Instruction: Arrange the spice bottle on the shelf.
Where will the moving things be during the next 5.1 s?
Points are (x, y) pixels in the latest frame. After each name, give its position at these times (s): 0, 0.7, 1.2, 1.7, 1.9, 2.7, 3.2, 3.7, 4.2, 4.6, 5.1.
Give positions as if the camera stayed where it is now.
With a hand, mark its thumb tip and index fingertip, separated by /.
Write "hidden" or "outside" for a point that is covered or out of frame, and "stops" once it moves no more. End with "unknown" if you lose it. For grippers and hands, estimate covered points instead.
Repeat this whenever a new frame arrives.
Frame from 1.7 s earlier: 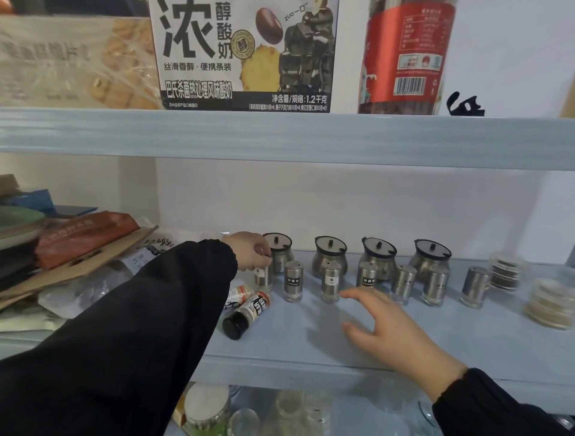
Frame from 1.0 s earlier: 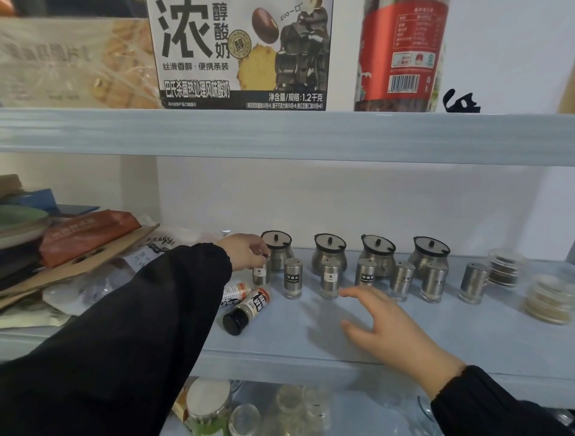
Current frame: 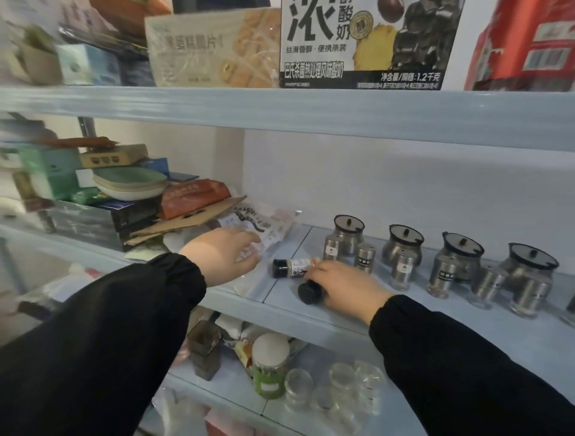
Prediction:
black pepper spice bottle: (316, 289) (449, 304) (514, 318) (509, 317) (515, 316) stops
white pepper spice bottle: (294, 268) (294, 268) (294, 268) (294, 268) (294, 268) (294, 268) (292, 270) (374, 283) (415, 291) (438, 299) (455, 304)
left hand: (260, 253)/(259, 236) (386, 280)/(377, 270) (541, 301)/(545, 284) (547, 306)/(559, 292) (556, 304)/(551, 277) (254, 271)/(251, 244) (238, 270)/(241, 247) (328, 262)/(334, 251) (417, 276)/(430, 263) (442, 278)/(448, 270) (459, 283)/(468, 275)
right hand: (321, 289)/(302, 274) (451, 316)/(453, 300) (521, 349)/(527, 326) (510, 345)/(517, 329) (523, 344)/(531, 307) (315, 294)/(314, 256) (307, 270)/(301, 266) (362, 300)/(372, 287) (410, 319)/(428, 287) (512, 386)/(511, 341) outside

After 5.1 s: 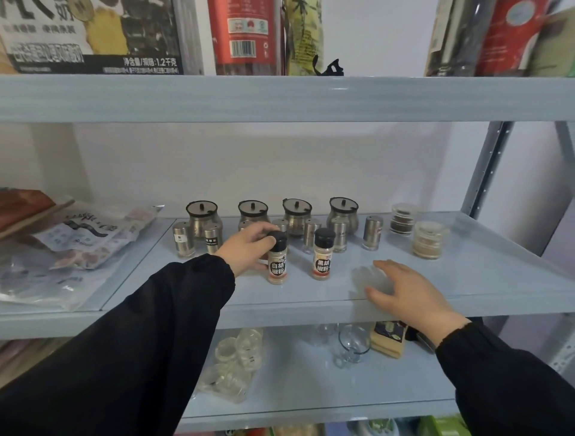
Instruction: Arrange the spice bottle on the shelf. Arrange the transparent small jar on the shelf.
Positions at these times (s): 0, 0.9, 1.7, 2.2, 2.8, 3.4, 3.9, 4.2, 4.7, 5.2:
clear small jar with beige contents: (429, 239) (429, 239) (421, 245) (392, 264) stops
clear small jar with dark contents: (403, 218) (403, 218) (403, 218) (403, 218) (403, 218) (411, 226) (445, 259) (446, 266) (449, 264) (443, 262)
left hand: (273, 240)/(281, 231) (236, 247)/(235, 225) (335, 228)/(325, 206) (341, 227)/(328, 207) (347, 220)/(335, 199) (330, 224)/(317, 205) (359, 230)/(349, 215) (365, 233)/(352, 218) (335, 230)/(322, 212) (267, 227)/(257, 217)
right hand: (368, 288)/(375, 259) (385, 275)/(393, 246) (426, 256)/(429, 231) (397, 279)/(397, 248) (422, 224)/(428, 198) (406, 225)/(407, 213) (435, 268)/(435, 240) (432, 274)/(431, 245) (433, 269)/(435, 228) (356, 232)/(345, 209)

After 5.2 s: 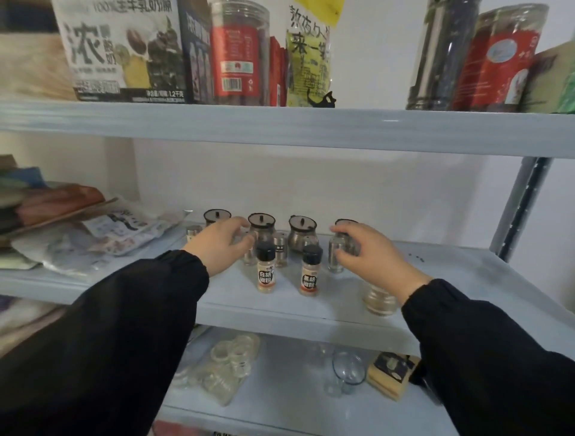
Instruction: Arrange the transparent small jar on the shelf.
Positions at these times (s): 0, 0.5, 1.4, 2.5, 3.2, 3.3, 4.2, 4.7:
clear small jar with dark contents: (419, 293) (400, 287) (400, 287) (400, 287) hidden hidden hidden hidden
left hand: (252, 236)/(249, 226) (266, 249)/(273, 243) (225, 215)/(229, 203) (210, 208)/(214, 201) (213, 234)/(220, 223) (214, 240)/(221, 231) (197, 226)/(201, 224) (199, 229)/(203, 224)
right hand: (336, 251)/(330, 228) (303, 266)/(301, 249) (364, 221)/(366, 209) (356, 232)/(359, 219) (269, 211)/(271, 206) (270, 212)/(273, 209) (280, 214)/(281, 206) (285, 215)/(288, 208)

